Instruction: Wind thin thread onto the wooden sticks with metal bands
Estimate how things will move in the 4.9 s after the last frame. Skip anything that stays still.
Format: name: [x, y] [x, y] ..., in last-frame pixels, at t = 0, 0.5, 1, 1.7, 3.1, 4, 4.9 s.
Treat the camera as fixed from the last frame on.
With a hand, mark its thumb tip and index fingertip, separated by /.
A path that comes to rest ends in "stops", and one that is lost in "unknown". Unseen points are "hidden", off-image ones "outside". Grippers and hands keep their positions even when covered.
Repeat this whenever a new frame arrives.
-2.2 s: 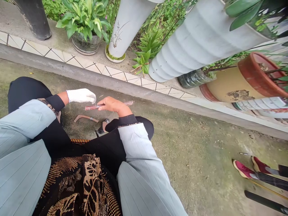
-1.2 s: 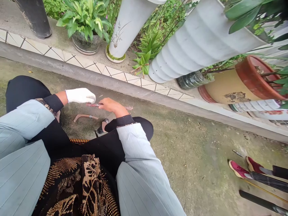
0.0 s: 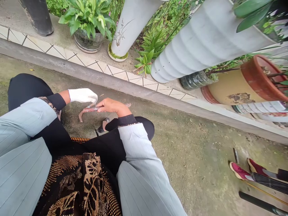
straight wooden stick with metal band: [104, 108] [115, 77] [112, 81] [104, 98] [115, 88] [110, 83] [108, 96]
coil of thin thread: [95, 103] [97, 92] [96, 92] [96, 92] [98, 93] [96, 94] [74, 93]
left hand: [95, 101]/[92, 103] [96, 94]/[95, 97] [97, 85]/[96, 89] [97, 91]/[95, 94] [98, 94]/[95, 99] [97, 97]/[94, 101] [97, 88]/[94, 92]
right hand: [99, 110]/[98, 111] [109, 77]/[109, 79] [106, 84]/[103, 87] [98, 100]/[99, 102] [107, 87]/[108, 87] [105, 83]/[105, 84] [104, 98]/[103, 100]

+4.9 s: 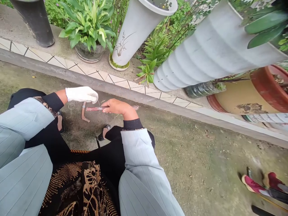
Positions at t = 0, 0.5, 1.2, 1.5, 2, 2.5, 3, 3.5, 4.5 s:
straight wooden stick with metal band: [108, 108] [114, 96] [114, 93] [112, 110] [116, 93] [111, 109] [122, 99] [122, 97] [116, 94]
coil of thin thread: [73, 107] [76, 108] [78, 110] [78, 110] [77, 110] [74, 113] [78, 111] stops
left hand: [97, 101]/[94, 104] [98, 107]/[95, 111] [101, 105]/[98, 109] [98, 107]/[94, 109] [103, 100]/[101, 104] [98, 106]/[95, 109] [99, 109]/[97, 112] [97, 105]/[96, 108] [99, 104]/[97, 108]
right hand: [104, 110]/[104, 112] [109, 97]/[109, 98] [110, 92]/[108, 93] [105, 113]/[106, 114] [111, 90]/[110, 92] [109, 112]/[105, 111] [114, 98]/[115, 98] [118, 95]/[115, 96] [110, 96]/[107, 97]

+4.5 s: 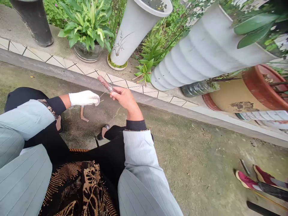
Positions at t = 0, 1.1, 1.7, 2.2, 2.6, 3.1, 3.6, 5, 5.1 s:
straight wooden stick with metal band: [115, 92] [120, 96] [120, 91] [113, 105] [112, 94] [110, 109] [106, 98] [106, 102] [107, 100]
coil of thin thread: [77, 110] [79, 112] [79, 109] [79, 110] [79, 110] [82, 104] [84, 99] [78, 96] [78, 96]
left hand: [98, 103]/[96, 106] [99, 106]/[96, 109] [99, 100]/[97, 104] [96, 99]/[93, 100] [96, 102]/[95, 105] [90, 103]/[88, 104] [89, 107]/[87, 109] unknown
right hand: [109, 95]/[106, 96] [113, 94]/[113, 96] [114, 90]/[111, 92] [105, 107]/[104, 108] [107, 93]/[105, 90] [104, 111]/[102, 111] [101, 100]/[99, 100] [101, 108]/[98, 108] [103, 103]/[101, 103]

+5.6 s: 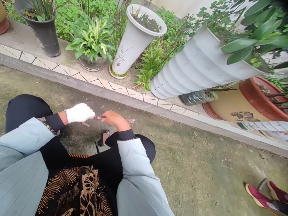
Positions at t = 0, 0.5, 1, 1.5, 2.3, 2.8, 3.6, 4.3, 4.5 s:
straight wooden stick with metal band: [110, 119] [108, 107] [104, 124] [112, 115] [113, 116] [111, 105] [109, 108] [104, 123] [108, 112]
coil of thin thread: [79, 103] [85, 102] [78, 101] [83, 102] [79, 102] [84, 99] [83, 105] stops
left hand: [90, 117]/[89, 118] [95, 116]/[94, 118] [93, 114]/[91, 115] [95, 116]/[92, 117] [94, 114]/[92, 114] [96, 115]/[94, 117] [96, 113]/[95, 116] [93, 116]/[90, 117] [97, 113]/[95, 115]
right hand: [102, 121]/[102, 121] [105, 108]/[104, 109] [102, 127]/[100, 128] [105, 115]/[105, 115] [105, 117]/[104, 117] [107, 106]/[105, 106] [105, 110]/[101, 108] [101, 125]/[99, 126] [102, 115]/[98, 112]

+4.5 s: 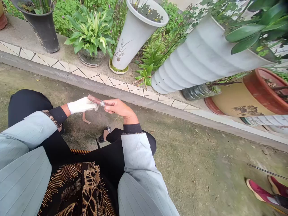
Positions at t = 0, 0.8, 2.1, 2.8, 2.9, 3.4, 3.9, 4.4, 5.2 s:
straight wooden stick with metal band: [108, 106] [112, 100] [113, 108] [116, 96] [114, 100] [102, 120] [112, 99] [108, 103] [103, 119]
coil of thin thread: [85, 101] [85, 102] [77, 98] [84, 103] [83, 101] [69, 91] [80, 100] [83, 100] [73, 94]
left hand: [97, 108]/[95, 111] [96, 108]/[94, 112] [92, 109]/[91, 110] [97, 108]/[96, 115] [97, 112]/[96, 116] [85, 97]/[85, 98] [93, 108]/[93, 110] [94, 103]/[93, 108] [87, 101]/[88, 103]
right hand: [103, 109]/[98, 107] [107, 102]/[104, 100] [106, 108]/[104, 108] [111, 93]/[109, 93] unknown

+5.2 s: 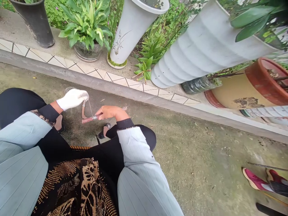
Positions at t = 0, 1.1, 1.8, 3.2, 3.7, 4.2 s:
straight wooden stick with metal band: [102, 116] [106, 113] [113, 102] [94, 109] [99, 116] [99, 103]
coil of thin thread: [71, 91] [87, 107] [87, 100] [76, 106] stops
left hand: [86, 98]/[86, 100] [90, 106]/[88, 108] [92, 108]/[92, 110] [84, 115]/[83, 118] [81, 114]/[81, 114] [82, 112]/[82, 114]
right hand: [101, 118]/[99, 119] [101, 116]/[99, 118] [106, 100]/[105, 100] [92, 112]/[89, 110] [95, 118]/[93, 118] [97, 107]/[92, 102]

